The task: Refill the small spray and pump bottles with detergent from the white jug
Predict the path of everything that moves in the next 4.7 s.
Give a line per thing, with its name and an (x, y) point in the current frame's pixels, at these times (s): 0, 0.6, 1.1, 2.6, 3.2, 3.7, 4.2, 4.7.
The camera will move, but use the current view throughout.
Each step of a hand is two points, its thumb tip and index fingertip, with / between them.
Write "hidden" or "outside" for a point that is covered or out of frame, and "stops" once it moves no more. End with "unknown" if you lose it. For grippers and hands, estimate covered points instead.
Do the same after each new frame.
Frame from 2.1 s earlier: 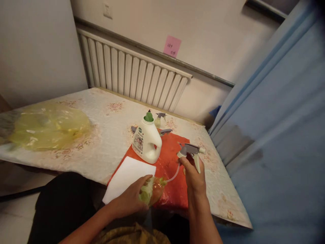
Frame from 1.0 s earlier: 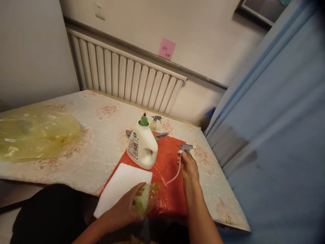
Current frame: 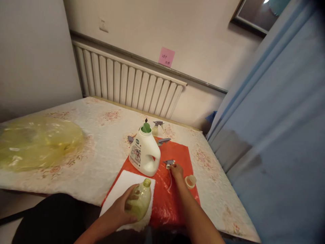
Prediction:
translucent yellow spray bottle: (140, 199) (126, 168) (120, 154) (110, 145) (129, 155) (134, 163) stops
white detergent jug with green spout: (145, 152) (145, 152) (143, 151) (138, 147) (155, 161) (158, 172) (158, 177) (155, 179)
left hand: (135, 218)/(139, 186) (120, 177)/(131, 157) (115, 162)/(125, 149) (111, 149)/(110, 142) (129, 164)/(128, 150) (132, 171)/(135, 156) stops

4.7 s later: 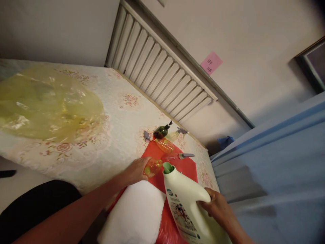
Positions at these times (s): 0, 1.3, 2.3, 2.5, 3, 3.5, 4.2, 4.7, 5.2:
right hand: (201, 201)/(200, 202) (202, 198)/(200, 198) (201, 198)/(200, 197) (201, 198)/(200, 197) (201, 197)/(200, 196) stops

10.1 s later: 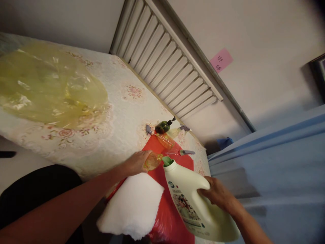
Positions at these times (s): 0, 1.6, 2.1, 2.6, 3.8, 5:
translucent yellow spray bottle: (152, 161) hidden (152, 161) (151, 161) (152, 161) (147, 144)
white detergent jug with green spout: (193, 200) (193, 200) (193, 200) (194, 200) (188, 201) (185, 166)
right hand: (200, 191)/(199, 190) (200, 191)/(198, 189) (200, 191)/(199, 189) (200, 191)/(198, 188) (196, 194)/(196, 194) (194, 173)/(195, 177)

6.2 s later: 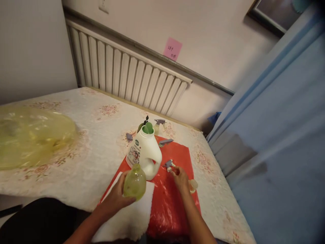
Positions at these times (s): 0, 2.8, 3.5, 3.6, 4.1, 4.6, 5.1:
translucent yellow spray bottle: (135, 183) (172, 196) stops
left hand: (136, 196)/(134, 173) (172, 204)/(171, 186) (172, 205)/(172, 186) (171, 205)/(171, 186) (172, 206)/(171, 186) (172, 206)/(172, 188) (173, 206)/(172, 188)
right hand: (171, 168)/(172, 169) (181, 192)/(179, 186) (182, 191)/(183, 187) (181, 192)/(182, 185) (181, 192)/(180, 185) (180, 193)/(179, 189) (180, 194)/(177, 190)

